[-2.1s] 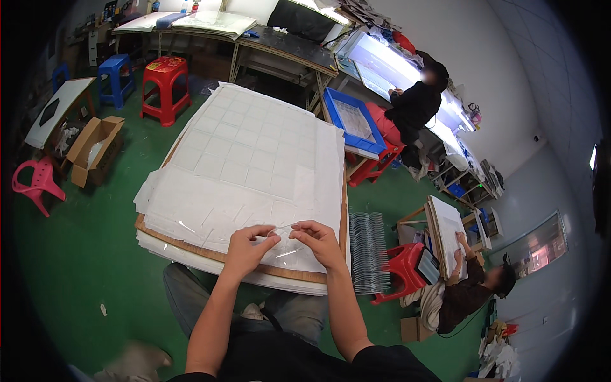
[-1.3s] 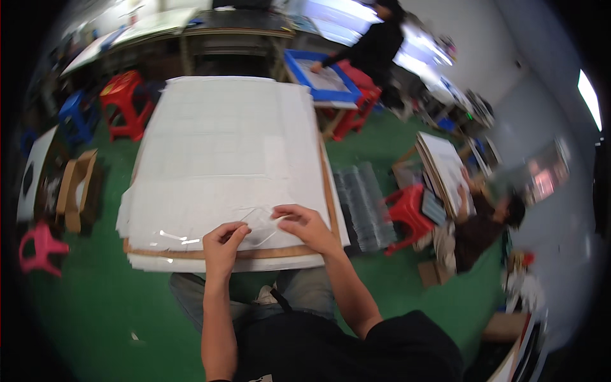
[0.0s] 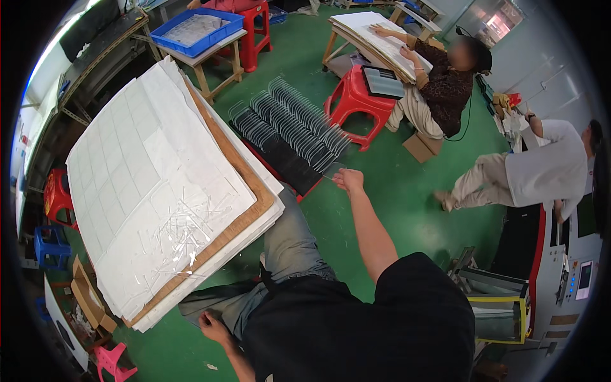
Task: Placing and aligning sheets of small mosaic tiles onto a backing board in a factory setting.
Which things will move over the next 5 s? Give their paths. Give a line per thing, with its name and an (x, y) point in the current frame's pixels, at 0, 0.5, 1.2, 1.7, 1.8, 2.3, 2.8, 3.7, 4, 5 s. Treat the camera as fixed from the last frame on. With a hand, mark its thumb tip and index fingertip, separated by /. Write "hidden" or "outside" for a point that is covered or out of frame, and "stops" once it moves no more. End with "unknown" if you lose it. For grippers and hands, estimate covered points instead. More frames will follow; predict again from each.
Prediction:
clear rounded glass piece: hidden hidden hidden (160, 180) (160, 180) (169, 158) (172, 246) (185, 224) (172, 235) (137, 276)
clear rounded glass piece: hidden hidden hidden hidden hidden (142, 201) (142, 201) (142, 201) (142, 201) (154, 199)
left hand: (207, 314)/(208, 313) (207, 314)/(209, 313) (210, 308)/(214, 311) (216, 306)/(221, 308) (216, 305)/(220, 306) (213, 305)/(217, 306) (178, 255)/(170, 250) (170, 245)/(163, 239) (172, 246)/(170, 239) (135, 291)/(132, 290)
right hand: (341, 171)/(339, 172) (338, 163)/(334, 167) (214, 183)/(217, 179) (174, 185)/(172, 168) (178, 180)/(175, 164) (174, 170)/(176, 162) (189, 240)/(183, 237) (196, 204)/(192, 200) (180, 218)/(177, 214) (169, 202)/(162, 188)

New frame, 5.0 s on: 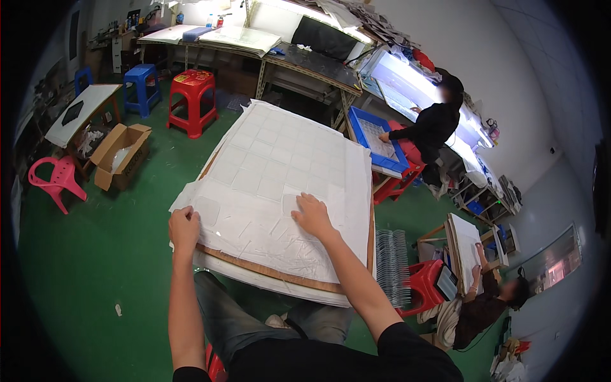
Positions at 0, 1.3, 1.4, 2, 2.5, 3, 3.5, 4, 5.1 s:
clear rounded glass piece: (205, 211) hidden hidden (221, 200) stops
clear rounded glass piece: (292, 202) (320, 244) (324, 242) (326, 244) (313, 236) (296, 225) (214, 197) (228, 199) (228, 199)
clear rounded glass piece: hidden hidden hidden hidden hidden (275, 187) (275, 187) (275, 187) (275, 221)
left hand: (192, 214)/(187, 209) (300, 246)/(301, 242) (296, 245)/(297, 241) (285, 231)/(286, 226) (275, 229)/(274, 225) (257, 218)/(257, 215) (191, 188)/(189, 187) (194, 202)/(193, 199) (275, 221)/(274, 218)
right hand: (294, 216)/(297, 203) (314, 243)/(314, 236) (310, 241)/(310, 237) (318, 242)/(316, 238) (316, 237)/(313, 233) (296, 240)/(294, 235) (288, 226)/(288, 224) (265, 207)/(271, 191) (282, 219)/(281, 217)

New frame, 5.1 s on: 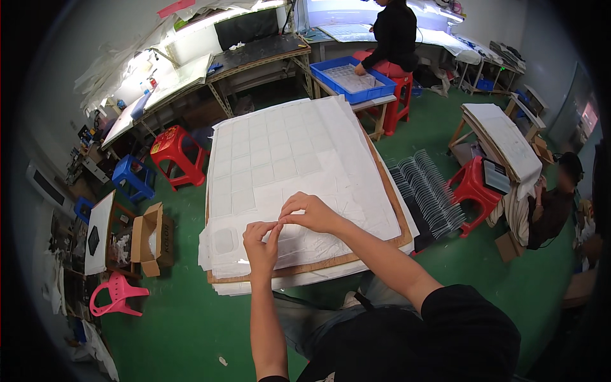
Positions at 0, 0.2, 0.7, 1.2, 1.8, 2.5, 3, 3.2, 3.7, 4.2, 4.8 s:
clear rounded glass piece: (225, 241) (225, 241) (225, 241) (225, 241) (225, 241) (225, 241) (210, 232) (213, 238) (330, 277) (347, 303) (361, 297)
clear rounded glass piece: (225, 240) (225, 240) (225, 240) (225, 240) (225, 240) (225, 240) (212, 232) (216, 238) (340, 274) (354, 301) (369, 294)
clear rounded glass piece: (281, 227) (282, 228) (275, 233) (272, 225) (291, 219) (347, 234) (352, 244) (365, 242) (414, 233) (399, 211) (405, 204)
left hand: (280, 228)/(279, 225) (282, 228)/(280, 225) (265, 233)/(263, 232) (253, 226)/(254, 223) (275, 230)/(276, 229) (238, 237)/(229, 237) (212, 233)/(183, 223) (201, 228)/(172, 221) (299, 290)/(298, 273) (322, 306)/(319, 306) (334, 301)/(330, 300)
right hand: (285, 222)/(284, 221) (287, 222)/(285, 221) (300, 205)/(299, 203) (296, 232)/(295, 228) (302, 219)/(299, 218) (358, 230)/(354, 232) (360, 248)/(355, 249) (374, 246)/(368, 247) (418, 237)/(415, 238) (399, 215)/(395, 218) (408, 207)/(403, 208)

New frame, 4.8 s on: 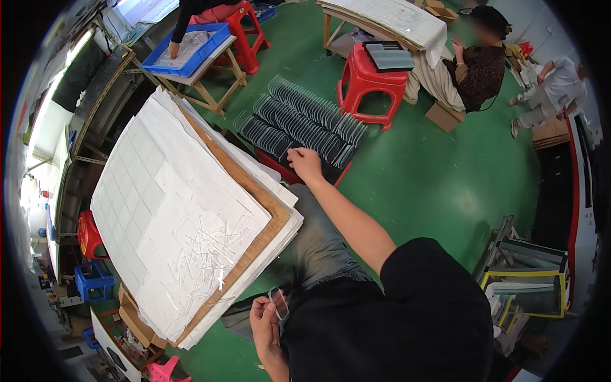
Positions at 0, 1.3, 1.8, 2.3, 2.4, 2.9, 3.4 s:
clear rounded glass piece: (279, 303) (314, 163) (294, 155) hidden hidden hidden hidden
clear rounded glass piece: (279, 303) (314, 163) (294, 155) hidden hidden hidden hidden
left hand: (270, 304)/(268, 303) (252, 323)/(255, 326) (250, 333)/(254, 335) (254, 333)/(256, 335) (256, 333)/(257, 335) (263, 332)/(263, 333) (264, 332)/(264, 333)
right hand: (292, 155)/(290, 158) (304, 159)/(298, 158) (277, 137)/(269, 141) (233, 139)/(224, 145) (213, 142)/(205, 148) (192, 155)/(188, 154) (190, 144)/(184, 145)

